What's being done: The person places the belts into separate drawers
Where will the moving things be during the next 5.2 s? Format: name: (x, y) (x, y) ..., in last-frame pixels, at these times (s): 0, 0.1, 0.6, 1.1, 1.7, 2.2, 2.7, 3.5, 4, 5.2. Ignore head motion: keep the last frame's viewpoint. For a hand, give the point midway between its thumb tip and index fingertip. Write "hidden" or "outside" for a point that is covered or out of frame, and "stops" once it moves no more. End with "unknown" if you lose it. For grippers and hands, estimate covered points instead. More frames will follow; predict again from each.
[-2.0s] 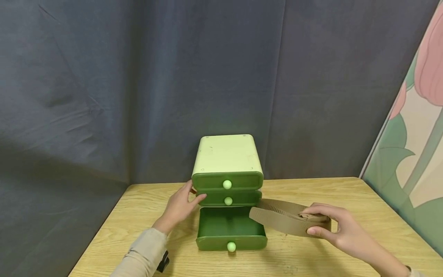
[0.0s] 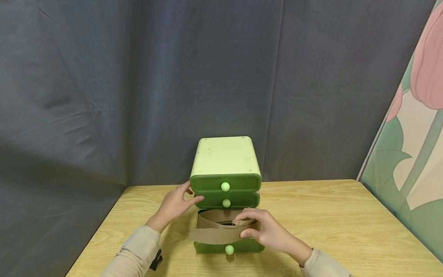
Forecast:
right hand: (241, 230) (240, 230) (238, 230) (242, 226) (242, 226) (242, 232) (241, 233) (250, 224) (263, 225) (269, 238)

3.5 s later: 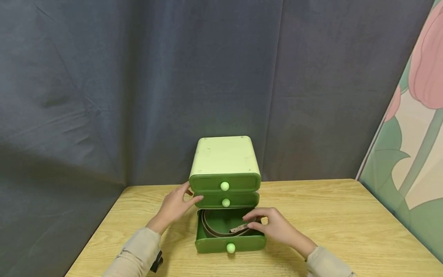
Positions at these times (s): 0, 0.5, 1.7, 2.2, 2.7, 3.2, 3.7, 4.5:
green drawer with round knob: (230, 234) (230, 234) (230, 234) (230, 234) (229, 233) (227, 230) (226, 226) (228, 220)
right hand: (249, 224) (263, 224) (268, 238) (266, 239) (265, 237) (262, 233) (260, 227) (260, 216)

